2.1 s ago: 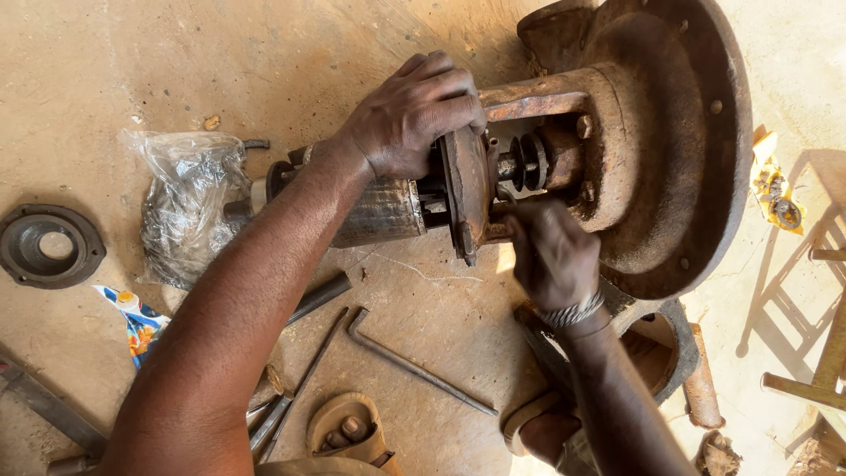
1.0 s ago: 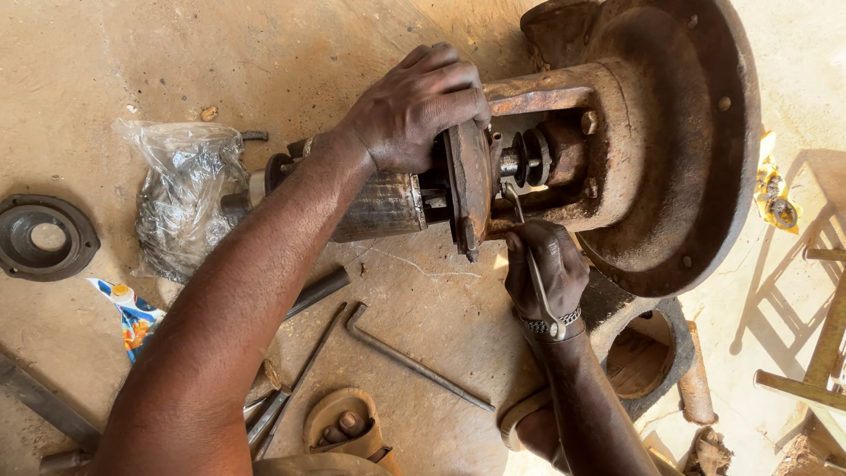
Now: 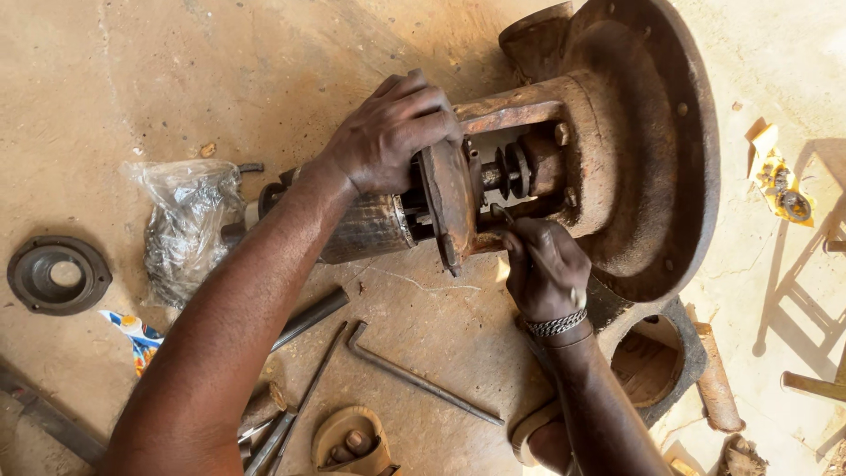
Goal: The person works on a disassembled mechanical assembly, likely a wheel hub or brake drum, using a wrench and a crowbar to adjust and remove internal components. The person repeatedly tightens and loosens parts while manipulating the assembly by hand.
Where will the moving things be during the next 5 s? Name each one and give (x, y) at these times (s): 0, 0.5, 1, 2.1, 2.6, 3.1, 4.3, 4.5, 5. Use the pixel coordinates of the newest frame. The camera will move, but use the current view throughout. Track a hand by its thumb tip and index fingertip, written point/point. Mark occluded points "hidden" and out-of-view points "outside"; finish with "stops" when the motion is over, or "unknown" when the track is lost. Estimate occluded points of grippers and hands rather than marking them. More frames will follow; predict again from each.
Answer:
silver ring wrench: (535, 255) (517, 272) (561, 138) (540, 189) (487, 93) (502, 153) (494, 256) (487, 230) (539, 209)
rusty flanged housing with rotor assembly: (513, 175) (518, 172) (523, 175) (506, 176) (485, 176) (463, 161) (482, 163) stops
left hand: (423, 159)/(453, 141) (414, 145)/(452, 140) (414, 148)/(454, 138) (429, 164)/(445, 144) (415, 148)/(445, 136) (399, 206)/(368, 127) (457, 198)/(432, 184) (459, 203)/(436, 173) (457, 204)/(423, 164)
right hand: (509, 224)/(516, 217) (490, 242)/(498, 238) (525, 154)/(542, 128) (505, 178)/(508, 174) (483, 130)/(478, 144) (491, 156)/(495, 166) (485, 239)/(483, 223) (478, 207)/(480, 195) (518, 195)/(518, 191)

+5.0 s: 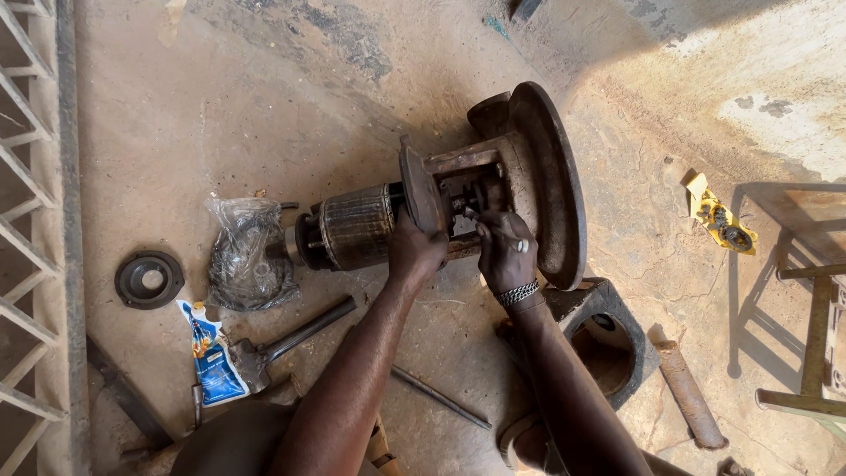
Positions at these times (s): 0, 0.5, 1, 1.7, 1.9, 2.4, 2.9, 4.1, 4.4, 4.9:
silver ring wrench: (497, 230) (468, 259) (479, 201) (501, 213) (490, 259) (475, 258) (491, 162) (483, 157) (488, 246) (483, 264)
right hand: (481, 221)/(481, 218) (463, 243)/(459, 233) (464, 196)/(471, 182) (478, 202)/(479, 205) (477, 242)/(480, 240) (460, 239)/(461, 235) (477, 167)/(487, 154) (474, 169)/(479, 161) (477, 232)/(478, 227) (477, 257)/(477, 250)

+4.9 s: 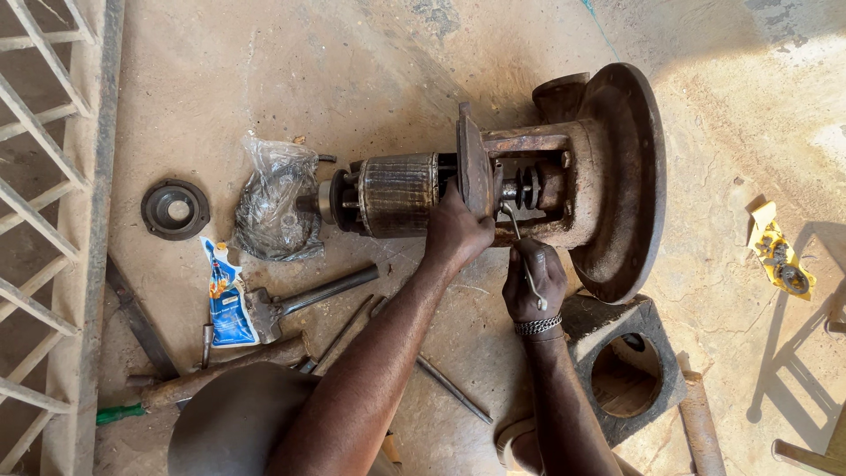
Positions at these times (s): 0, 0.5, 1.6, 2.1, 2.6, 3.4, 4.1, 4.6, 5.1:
silver ring wrench: (524, 258) (521, 251) (521, 252) (527, 128) (526, 247) (526, 154) (526, 249) (518, 262) (528, 193)
right hand: (518, 249)/(520, 242) (512, 235)/(512, 231) (515, 234)/(515, 230) (525, 149)/(529, 138) (516, 230)/(517, 227) (515, 170)/(512, 173) (517, 231)/(516, 229) (507, 245)/(513, 236) (514, 190)/(515, 193)

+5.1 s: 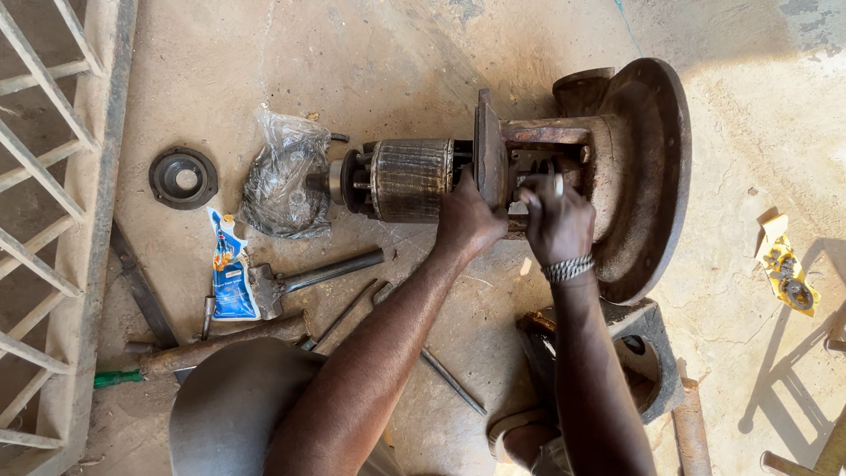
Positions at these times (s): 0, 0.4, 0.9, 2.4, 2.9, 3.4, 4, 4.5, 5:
silver ring wrench: (542, 188) (546, 116) (538, 245) (535, 230) (540, 188) (561, 205) (451, 353) (479, 313) (553, 305)
rusty flanged housing with rotor assembly: (534, 180) (535, 182) (530, 180) (530, 181) (528, 181) (524, 179) (517, 178) stops
black wooden box with round hole: (613, 365) (613, 365) (613, 365) (613, 365) (613, 365) (613, 365) (613, 365) (613, 365) (634, 360)
left hand: (502, 216)/(469, 169) (502, 218)/(472, 169) (498, 215)/(476, 175) (500, 216)/(472, 173) (499, 214)/(470, 174) (496, 215)/(470, 171) (490, 208)/(477, 166) (481, 213)/(469, 174) (481, 213)/(469, 173)
right hand: (528, 183)/(528, 186) (531, 131)/(535, 144) (532, 229)/(532, 224) (517, 215)/(522, 209) (515, 189)/(527, 186) (537, 196)/(534, 193) (444, 358)/(455, 361) (475, 313)/(476, 315) (546, 307)/(546, 309)

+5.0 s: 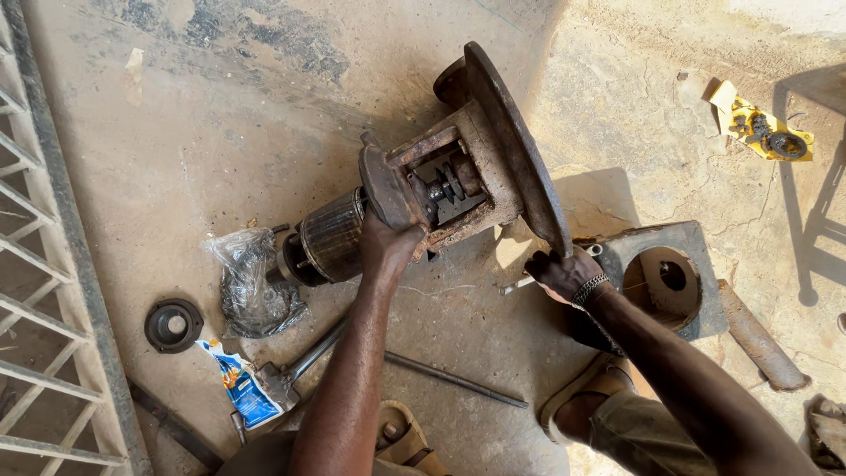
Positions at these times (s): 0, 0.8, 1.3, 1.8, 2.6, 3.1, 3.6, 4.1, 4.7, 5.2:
silver ring wrench: (549, 271) (520, 305) (448, 219) (457, 192) (447, 220) (429, 144) (449, 218) (436, 200) (450, 220) (446, 224)
left hand: (422, 230)/(398, 201) (368, 178)/(368, 189) (399, 169)/(396, 146) (404, 185)/(405, 148) (395, 159)/(404, 149) (393, 152)/(403, 147) (401, 160)/(406, 153) (399, 161)/(405, 149) (397, 163)/(405, 151) (393, 164)/(403, 150)
right hand: (543, 277)/(545, 278) (495, 274)/(492, 259) (446, 215)/(446, 205) (449, 189)/(453, 186) (436, 218)/(437, 210) (427, 146)/(430, 139) (445, 223)/(439, 209) (431, 197)/(426, 188) (449, 229)/(443, 214) (445, 225)/(433, 210)

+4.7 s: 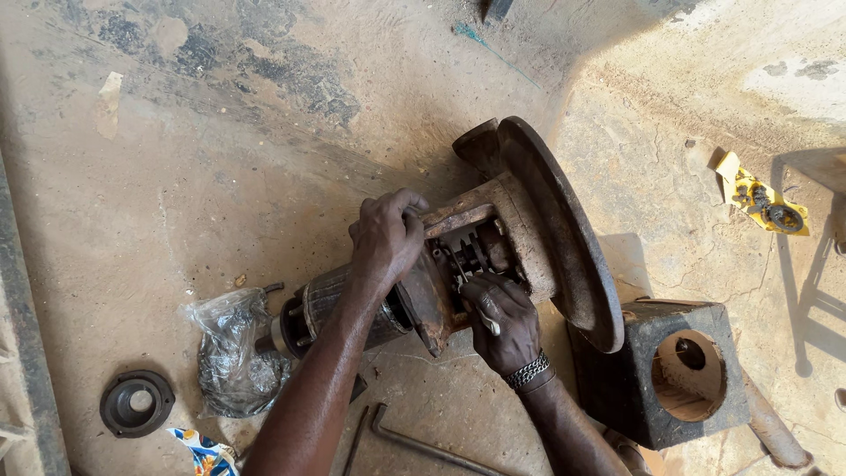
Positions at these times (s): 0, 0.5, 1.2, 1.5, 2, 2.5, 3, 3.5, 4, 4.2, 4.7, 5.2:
silver ring wrench: (472, 294) (467, 298) (470, 297) (460, 300) (438, 264) (472, 292) (461, 291) (484, 280) (470, 293) (460, 273) (470, 295) (471, 247)
right hand: (469, 302)/(464, 287) (465, 298)/(454, 282) (465, 302)/(464, 283) (460, 312)/(456, 294) (446, 269)/(435, 253) (470, 295)/(466, 281) (461, 293)/(450, 279) (471, 276)/(469, 268) (466, 294)/(458, 284) (454, 267)/(449, 258) (472, 299)/(462, 289) (453, 251)/(456, 239)

